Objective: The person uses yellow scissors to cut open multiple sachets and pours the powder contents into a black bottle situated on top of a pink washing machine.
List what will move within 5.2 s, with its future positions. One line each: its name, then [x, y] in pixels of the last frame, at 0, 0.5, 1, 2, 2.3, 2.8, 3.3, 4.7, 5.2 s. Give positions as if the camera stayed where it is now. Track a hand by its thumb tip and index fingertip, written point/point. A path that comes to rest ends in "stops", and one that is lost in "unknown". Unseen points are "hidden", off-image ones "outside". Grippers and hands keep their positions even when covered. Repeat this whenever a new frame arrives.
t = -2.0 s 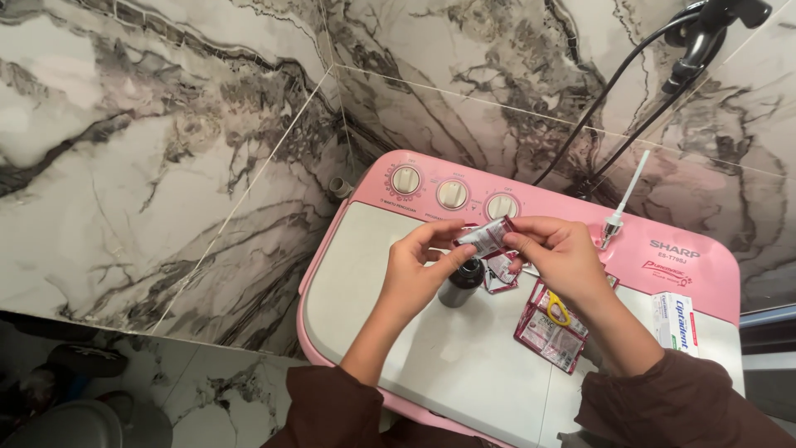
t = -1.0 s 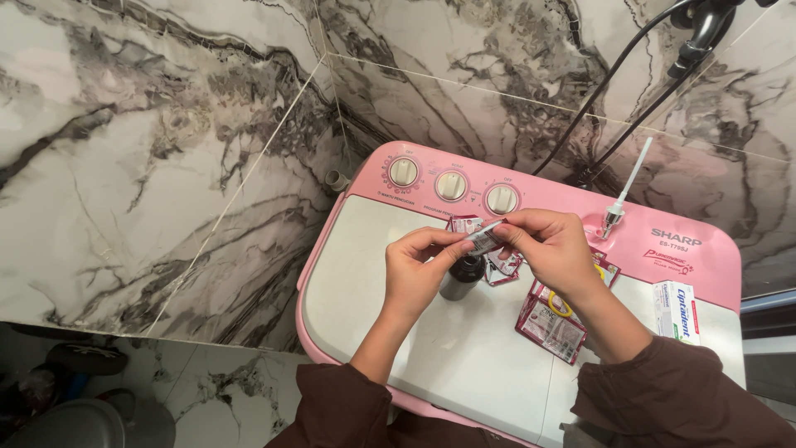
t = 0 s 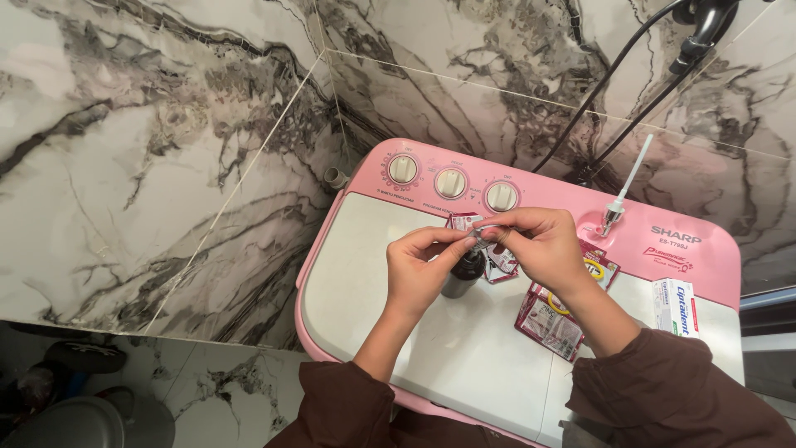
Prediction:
silver and maroon Zinc sachet: [483, 235] [481, 236] [486, 237] [490, 241] [491, 241] [492, 239] [495, 239] [514, 262] [518, 267]
left hand: [467, 243]/[465, 234] [467, 243]/[465, 233] [466, 242]/[464, 234] [467, 246]/[465, 229] [467, 247]/[465, 232] [469, 246]/[467, 233] [476, 262]/[462, 221] [491, 275]/[497, 271] [490, 286]/[491, 272]
right hand: [487, 230]/[481, 222] [485, 231]/[478, 223] [506, 236]/[483, 225] [511, 241]/[486, 227] [501, 241]/[484, 229] [482, 249]/[476, 227] [484, 248]/[485, 219] [514, 282]/[507, 262] [511, 281]/[505, 274]

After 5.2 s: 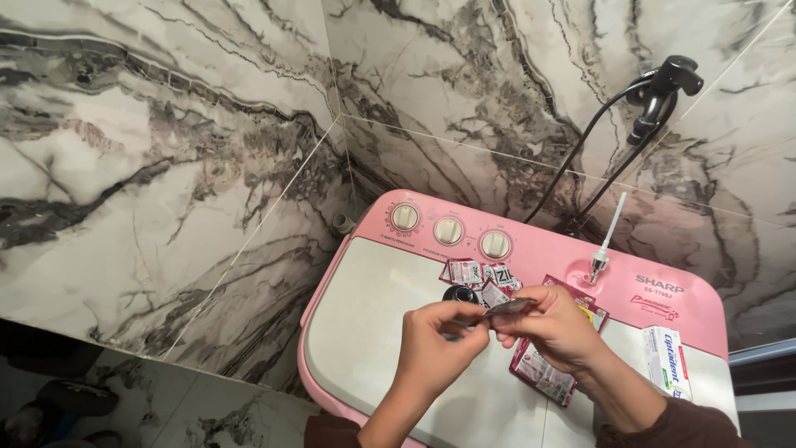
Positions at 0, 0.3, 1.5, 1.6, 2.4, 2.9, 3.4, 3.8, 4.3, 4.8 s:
silver and maroon Zinc sachet: [509, 309] [504, 321] [496, 321] [498, 320] [503, 317] [506, 311] [506, 308] [508, 309] [506, 308] [511, 313]
left hand: [483, 326]/[484, 312] [486, 338]/[484, 336] [485, 326]/[484, 332] [486, 324]/[486, 330] [491, 315]/[494, 325] stops
right hand: [504, 323]/[498, 316] [504, 333]/[501, 322] [495, 327]/[495, 328] [500, 328]/[497, 331] [493, 311]/[509, 322] [498, 310]/[514, 316] [488, 309]/[506, 313] [502, 306]/[511, 311] [494, 304]/[506, 310] [500, 305]/[519, 313]

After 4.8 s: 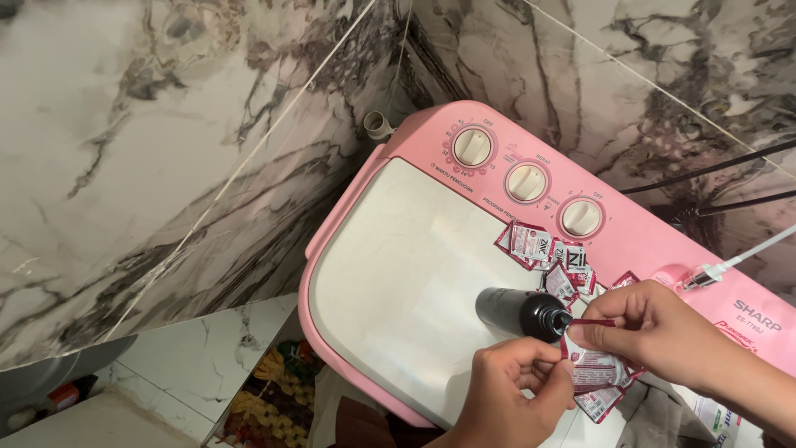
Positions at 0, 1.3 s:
silver and maroon Zinc sachet: [595, 358] [576, 396]
left hand: [571, 368]/[569, 375] [557, 420]/[551, 403]
right hand: [572, 331]/[595, 348] [572, 432]/[566, 367]

